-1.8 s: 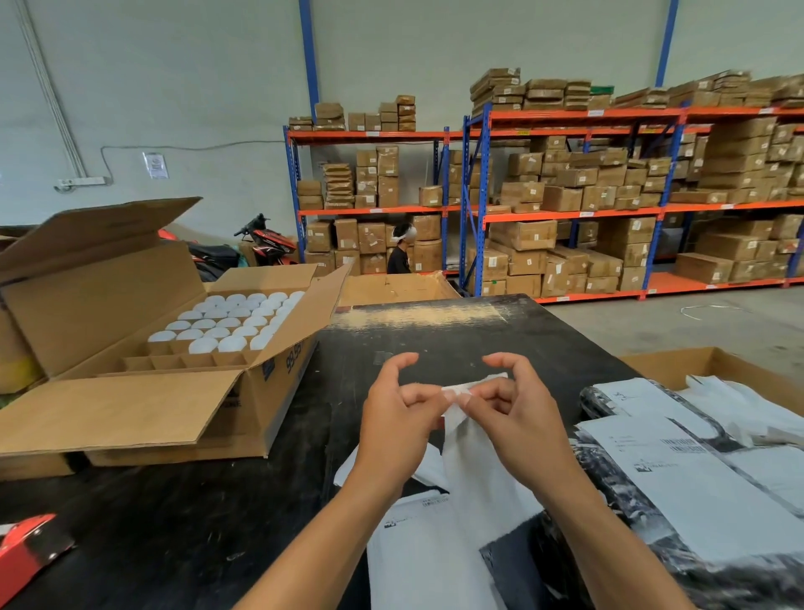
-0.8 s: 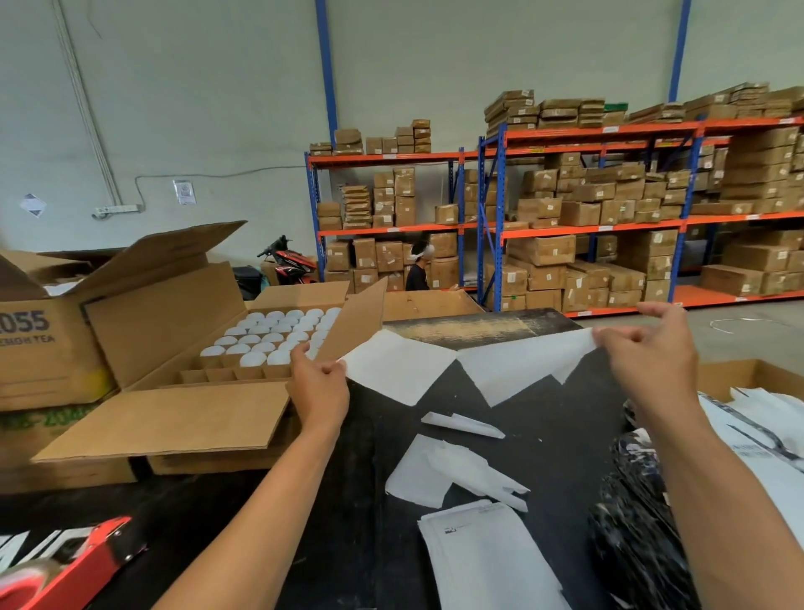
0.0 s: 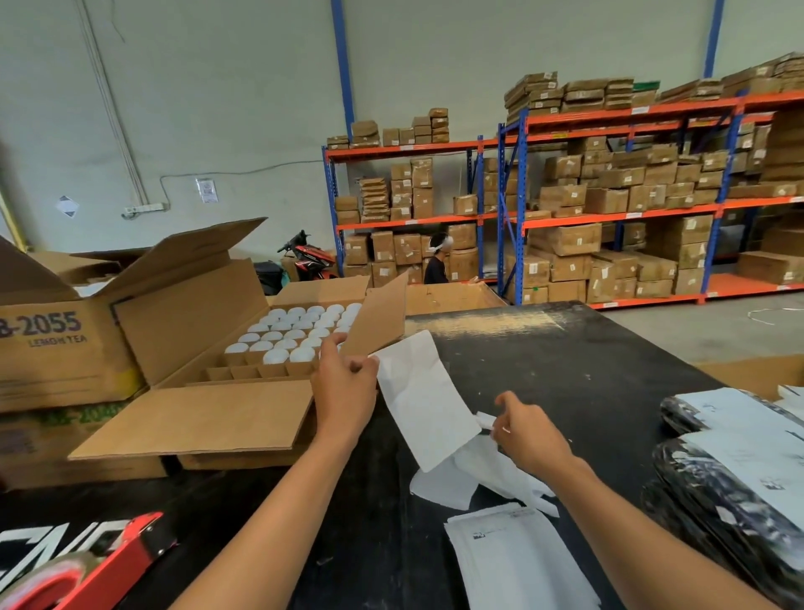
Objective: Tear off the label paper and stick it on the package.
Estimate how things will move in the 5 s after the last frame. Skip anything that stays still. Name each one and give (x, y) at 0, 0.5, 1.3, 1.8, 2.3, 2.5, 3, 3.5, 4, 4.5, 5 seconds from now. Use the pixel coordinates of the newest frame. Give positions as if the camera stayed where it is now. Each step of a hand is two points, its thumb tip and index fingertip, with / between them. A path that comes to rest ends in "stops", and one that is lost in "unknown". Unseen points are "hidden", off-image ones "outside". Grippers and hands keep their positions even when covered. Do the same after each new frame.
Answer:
white printed shipping label: (425, 399) (500, 321) (646, 336) (799, 314) (761, 375) (755, 394) (748, 414) (751, 411) (768, 395) (774, 396) (756, 408)
left hand: (370, 354)/(344, 329) (460, 299)/(434, 277) (572, 260)/(573, 268) (743, 300)/(691, 244) (737, 369)/(683, 309) (734, 387)/(685, 328) (723, 409)/(679, 353) (725, 404)/(686, 354) (742, 393)/(714, 339) (742, 398)/(716, 346) (730, 410)/(699, 362)
right hand: (496, 425)/(497, 402) (486, 359)/(506, 312) (675, 317)/(673, 283) outside (795, 376)/(788, 347) (781, 397)/(772, 367) (768, 407)/(756, 370) (767, 405)/(755, 371) (790, 396)/(776, 357) (800, 392)/(793, 349) (776, 403)/(769, 362)

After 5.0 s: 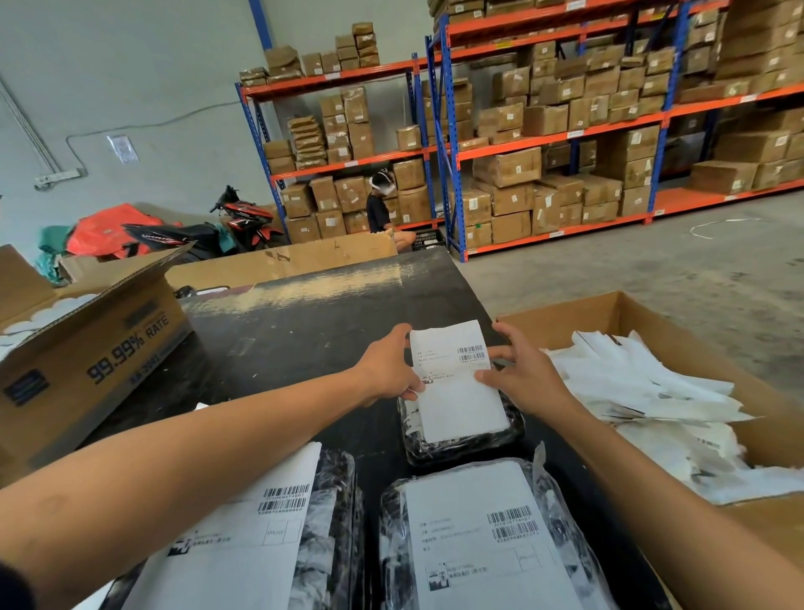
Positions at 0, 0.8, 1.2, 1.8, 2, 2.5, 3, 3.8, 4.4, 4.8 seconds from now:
white printed shipping label: (457, 381) (456, 388) (456, 398) (455, 401) (458, 402) (462, 404) (461, 406) (458, 401) stops
left hand: (417, 390)/(414, 332) (420, 398)/(416, 347) (415, 398)/(403, 344) (434, 382)/(407, 347) (444, 373)/(410, 352) (424, 366)/(406, 354) (427, 365)/(404, 359) (436, 405)/(408, 374) (437, 433)/(420, 368) (445, 439)/(423, 370)
right hand: (475, 375)/(489, 325) (469, 386)/(481, 327) (466, 385)/(480, 328) (457, 375)/(488, 344) (447, 372)/(475, 344) (456, 354)/(477, 355) (458, 349)/(478, 342) (472, 383)/(480, 350) (461, 413)/(466, 361) (471, 419)/(471, 361)

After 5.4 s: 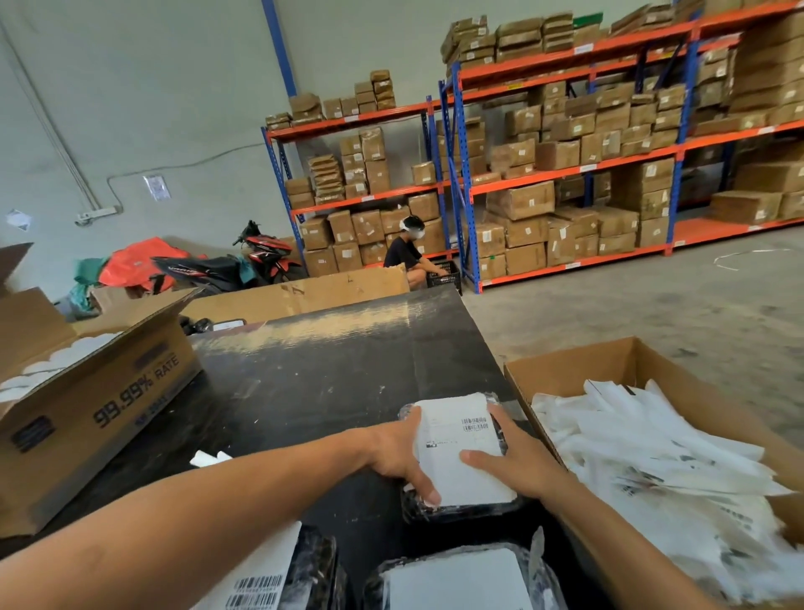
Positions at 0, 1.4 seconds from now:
white printed shipping label: (462, 449) outside
black plastic-wrapped package: (461, 464) outside
left hand: (438, 498)/(427, 413) outside
right hand: (459, 451)/(479, 402) outside/(497, 550)

